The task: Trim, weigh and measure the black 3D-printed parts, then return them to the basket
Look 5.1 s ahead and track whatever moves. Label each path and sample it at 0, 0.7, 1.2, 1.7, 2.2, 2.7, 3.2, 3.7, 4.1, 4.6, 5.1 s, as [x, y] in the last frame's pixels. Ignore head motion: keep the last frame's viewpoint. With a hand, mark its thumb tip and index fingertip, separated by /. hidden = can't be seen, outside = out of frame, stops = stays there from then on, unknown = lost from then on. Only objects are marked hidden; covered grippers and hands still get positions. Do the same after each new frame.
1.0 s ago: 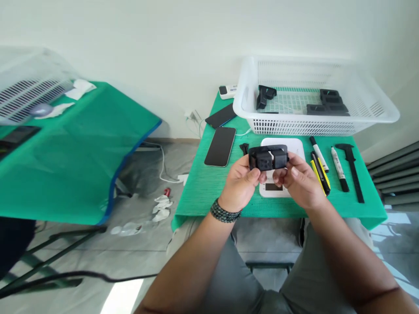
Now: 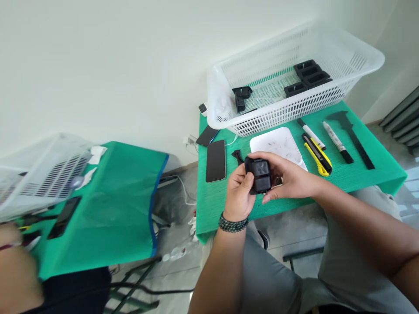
black 3D-printed double-socket part: [259, 174] [263, 183] [271, 178] [266, 170] [247, 175] [252, 169] [264, 171] [260, 159] [255, 161] stops
left hand: [253, 172]/[257, 168] [239, 167]/[250, 169] [280, 194]/[254, 160] [264, 181]/[261, 167] [244, 172]/[232, 157] [255, 168]/[245, 156] [264, 174]/[255, 156] [269, 175]/[244, 151] [268, 175]/[238, 150] [267, 175]/[236, 149] [273, 183]/[238, 154]
right hand: [260, 207]/[245, 158] [268, 214]/[249, 165] [277, 199]/[262, 161] [270, 179]/[258, 155] [265, 182]/[257, 161] [259, 180]/[264, 179] [271, 170]/[262, 165] [267, 163]/[262, 140] [267, 168]/[259, 148] [263, 173]/[256, 162] [266, 171]/[259, 150]

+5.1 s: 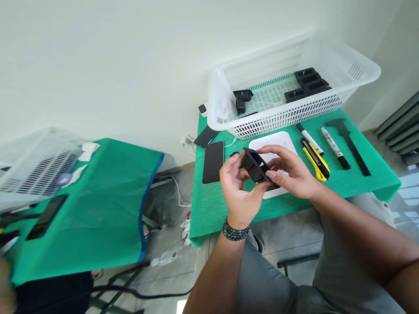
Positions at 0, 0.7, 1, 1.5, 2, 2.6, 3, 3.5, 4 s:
black 3D-printed double-socket part: [255, 165] [265, 167] [264, 166] [290, 204] [299, 294] [298, 282] [284, 150] [272, 134] [270, 137]
left hand: [271, 187]/[238, 157] [277, 189]/[244, 151] [274, 187]/[245, 151] [298, 231]/[272, 174] outside/[269, 258] outside/[280, 245] [276, 167]/[268, 138] [267, 152]/[261, 134] [271, 156]/[257, 130]
right hand: [265, 175]/[258, 154] [271, 194]/[261, 138] [273, 194]/[264, 138] [297, 246]/[291, 170] outside/[287, 245] outside/[292, 236] [289, 148]/[293, 139] [279, 135]/[284, 126] [278, 138]/[283, 126]

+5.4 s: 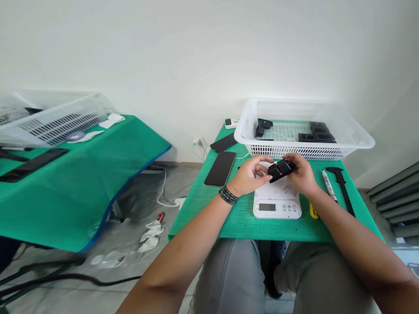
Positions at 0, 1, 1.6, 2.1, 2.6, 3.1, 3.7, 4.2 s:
black 3D-printed double-socket part: [281, 169] [275, 163] [274, 163] [273, 163] [273, 163] stops
left hand: [272, 178]/[272, 162] [266, 167]/[264, 155] [263, 166]/[262, 155] [262, 165]/[255, 155] [263, 167]/[258, 157] [266, 169]/[261, 158] [265, 171]/[260, 152] [265, 169]/[260, 152]
right hand: [288, 173]/[282, 160] [283, 159]/[286, 158] [283, 160]/[287, 157] [282, 163]/[288, 158] stops

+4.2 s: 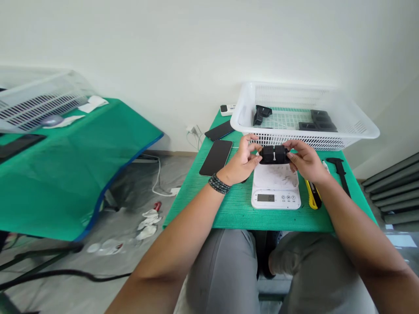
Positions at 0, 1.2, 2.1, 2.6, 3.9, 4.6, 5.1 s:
black 3D-printed double-socket part: [274, 154] [282, 154] [283, 163] [275, 164] [286, 160] [281, 168] [278, 167]
left hand: [263, 158]/[258, 140] [262, 160]/[262, 138] [271, 176]/[278, 157] [264, 169]/[270, 157] [271, 173]/[272, 159] [277, 183]/[283, 153] [278, 184]/[284, 152]
right hand: [284, 154]/[283, 147] [282, 156]/[280, 147] [289, 163]/[284, 159] [273, 172]/[281, 163] [284, 158]/[289, 148] [281, 164]/[280, 157] [273, 166]/[275, 157]

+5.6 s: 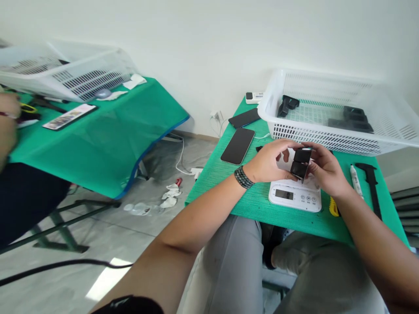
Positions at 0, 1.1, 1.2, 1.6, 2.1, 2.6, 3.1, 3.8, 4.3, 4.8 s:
black 3D-printed double-socket part: [301, 162] [300, 149] [299, 152] [291, 141] [299, 153] [299, 149] [296, 154] [300, 154] [301, 159] [293, 159]
left hand: [301, 183]/[303, 150] [299, 165]/[298, 138] [298, 164]/[298, 144] [290, 146]/[283, 146] [289, 154]/[297, 151] [295, 153]/[296, 140] [290, 148]/[294, 135] [289, 145]/[288, 150] [290, 166]/[295, 151] [271, 154]/[288, 148]
right hand: [303, 160]/[301, 147] [316, 154]/[303, 161] [317, 153]/[303, 163] [296, 166]/[303, 142] [305, 157]/[305, 162] [310, 153]/[307, 169] [294, 167]/[296, 151] [317, 151]/[310, 165] [303, 170]/[299, 164] [304, 161]/[300, 155]

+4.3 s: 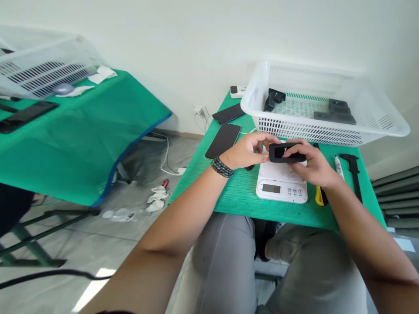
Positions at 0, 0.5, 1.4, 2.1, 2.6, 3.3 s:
black 3D-printed double-socket part: [287, 154] [279, 154] [278, 154] [278, 154] [273, 156] [241, 159]
yellow and black utility knife: [320, 194] [320, 194] [320, 194] [320, 194] [323, 186] [300, 208]
left hand: [275, 161]/[280, 145] [257, 150]/[274, 142] [255, 144]/[258, 150] [256, 141]/[260, 146] [274, 171]/[275, 166] [240, 170]/[244, 161]
right hand: [289, 164]/[284, 158] [290, 155]/[285, 149] [288, 152]/[286, 153] [357, 143]/[348, 146] [318, 194]/[321, 183] [297, 196]/[295, 189]

